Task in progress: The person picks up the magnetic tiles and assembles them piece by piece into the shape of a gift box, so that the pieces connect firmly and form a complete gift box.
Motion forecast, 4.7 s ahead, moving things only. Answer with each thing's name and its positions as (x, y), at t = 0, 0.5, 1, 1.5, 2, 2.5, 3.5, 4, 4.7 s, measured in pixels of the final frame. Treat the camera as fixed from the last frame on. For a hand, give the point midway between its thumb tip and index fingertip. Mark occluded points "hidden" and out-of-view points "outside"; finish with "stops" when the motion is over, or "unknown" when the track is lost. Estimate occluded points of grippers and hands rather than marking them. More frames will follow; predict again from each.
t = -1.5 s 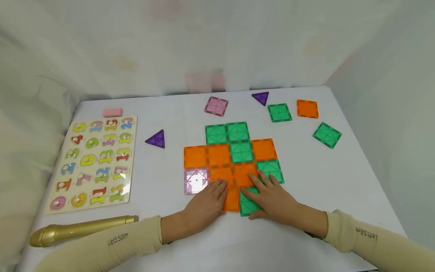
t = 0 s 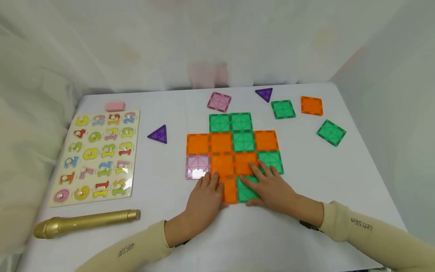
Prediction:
green square magnetic tile: (241, 122) (241, 123) (242, 125) (247, 129) (242, 126) stops
orange square magnetic tile: (198, 144) (198, 145) (204, 143) (209, 139) (206, 140) stops
orange square magnetic tile: (266, 141) (266, 141) (266, 141) (266, 141) (268, 143) (256, 135) (256, 135) (256, 135) hidden
pink square magnetic tile: (198, 167) (200, 168) (203, 167) (208, 165) (209, 166) (207, 163) stops
green square magnetic tile: (271, 162) (271, 162) (271, 162) (271, 162) (272, 168) (268, 164) (261, 158) stops
green square magnetic tile: (249, 189) (251, 193) (251, 193) (251, 193) (251, 193) (251, 193) (248, 191) (248, 192) (250, 173)
orange square magnetic tile: (226, 190) (225, 194) (225, 194) (225, 194) (225, 194) (225, 194) (225, 193) (225, 193) (222, 177)
left hand: (218, 194) (194, 163) (201, 161) (206, 158) (206, 164) (203, 164) (201, 162) stops
right hand: (239, 193) (237, 128) (227, 127) (245, 123) (261, 143) unknown

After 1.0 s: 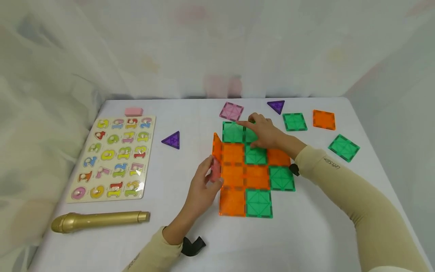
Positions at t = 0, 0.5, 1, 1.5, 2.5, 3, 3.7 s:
orange square magnetic tile: (279, 157) (279, 157) (278, 152) (267, 144) (267, 144) (267, 144) hidden
green square magnetic tile: (282, 178) (282, 178) (282, 177) (278, 173) (271, 167) stops
green square magnetic tile: (259, 204) (259, 204) (259, 204) (259, 204) (256, 200) (257, 201) (259, 181)
orange square magnetic tile: (232, 203) (232, 203) (232, 203) (232, 203) (233, 201) (234, 200) (231, 183)
right hand: (238, 135) (257, 131) (271, 152) unknown

